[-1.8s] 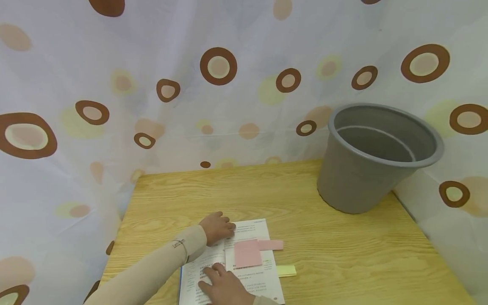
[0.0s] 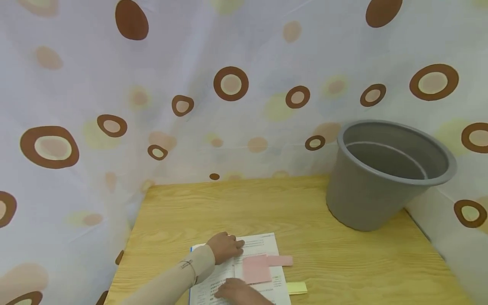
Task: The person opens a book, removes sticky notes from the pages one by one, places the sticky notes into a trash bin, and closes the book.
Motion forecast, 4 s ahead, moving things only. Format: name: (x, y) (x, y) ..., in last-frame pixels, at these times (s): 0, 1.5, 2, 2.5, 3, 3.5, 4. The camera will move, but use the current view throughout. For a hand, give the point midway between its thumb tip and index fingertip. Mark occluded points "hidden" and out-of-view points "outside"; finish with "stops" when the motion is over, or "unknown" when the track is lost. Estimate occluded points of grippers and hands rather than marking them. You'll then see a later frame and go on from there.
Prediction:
narrow pink sticky note: (280, 260) (278, 261) (279, 260) (280, 260) (282, 234) (355, 163) (405, 147)
right hand: (223, 295) (287, 253) (289, 258) (290, 256) (292, 231) (365, 168) (412, 148)

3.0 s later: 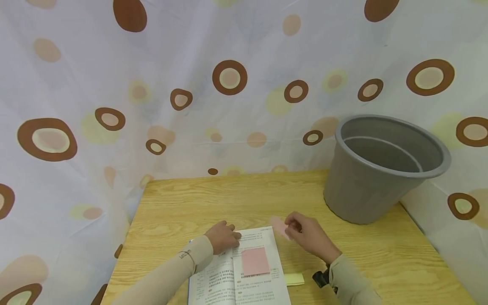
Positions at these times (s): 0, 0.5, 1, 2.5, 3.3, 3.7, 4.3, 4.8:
narrow pink sticky note: (281, 227) (352, 156) (402, 141) hidden hidden hidden hidden hidden
right hand: (290, 224) (363, 162) (409, 142) (335, 177) (263, 269) (262, 269) (260, 263) (257, 254)

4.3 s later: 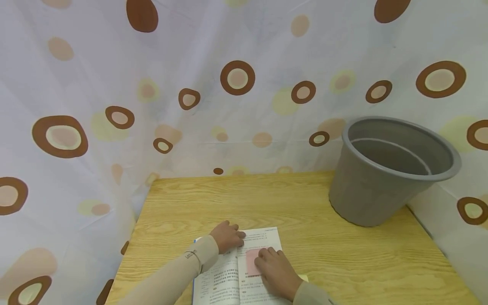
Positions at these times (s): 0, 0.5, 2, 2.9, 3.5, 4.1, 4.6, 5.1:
square pink sticky note: (257, 260) (255, 257) (282, 222) (404, 142) (399, 160) (397, 162) hidden hidden
right hand: (264, 263) (262, 255) (290, 220) (419, 139) (414, 155) (410, 158) (412, 149) (362, 175)

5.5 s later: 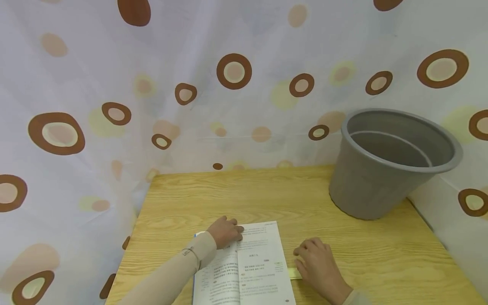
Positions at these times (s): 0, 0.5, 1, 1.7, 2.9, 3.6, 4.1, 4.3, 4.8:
blue-covered book: (241, 266) (241, 266) (241, 266) (241, 266) (239, 266) (231, 267) (249, 265) (264, 259) (266, 259)
narrow yellow sticky note: (294, 273) (294, 273) (294, 273) (292, 271) (271, 258) (252, 264) (262, 264) (266, 261) (251, 256)
left hand: (242, 238) (241, 239) (241, 239) (240, 239) (237, 231) (243, 238) (261, 231) (270, 227) (266, 229)
right hand: (299, 254) (296, 278) (296, 265) (293, 266) (268, 258) (250, 265) (261, 264) (266, 261) (262, 257)

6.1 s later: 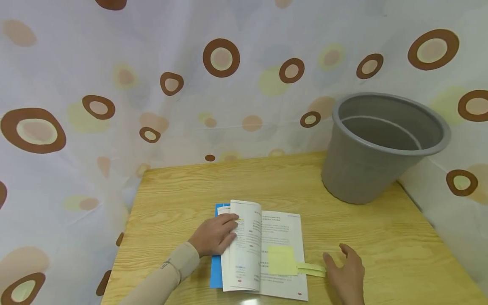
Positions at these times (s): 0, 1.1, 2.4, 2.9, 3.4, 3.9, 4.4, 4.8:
blue-covered book: (260, 252) (252, 249) stops
narrow yellow sticky note: (311, 269) (311, 269) (311, 269) (311, 269) (311, 269) (311, 269) (304, 258) (303, 259)
left hand: (242, 227) (254, 215) (258, 225) stops
right hand: (332, 246) (226, 272) (248, 282) (263, 276) (311, 238) (311, 247) stops

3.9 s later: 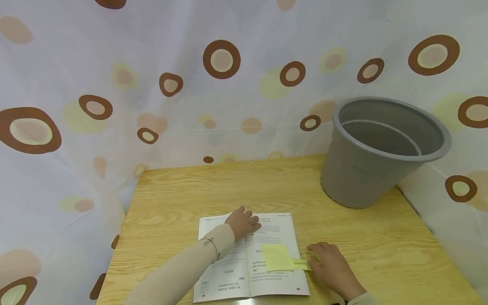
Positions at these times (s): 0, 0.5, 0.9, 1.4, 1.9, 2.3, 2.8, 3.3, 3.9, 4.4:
narrow yellow sticky note: (303, 264) (304, 264) (302, 264) (302, 265) (302, 265) (302, 266) (311, 261) (328, 230) (370, 160) (397, 134)
right hand: (310, 252) (310, 255) (309, 252) (308, 254) (309, 258) (310, 260) (317, 256) (336, 226) (380, 161) (409, 128)

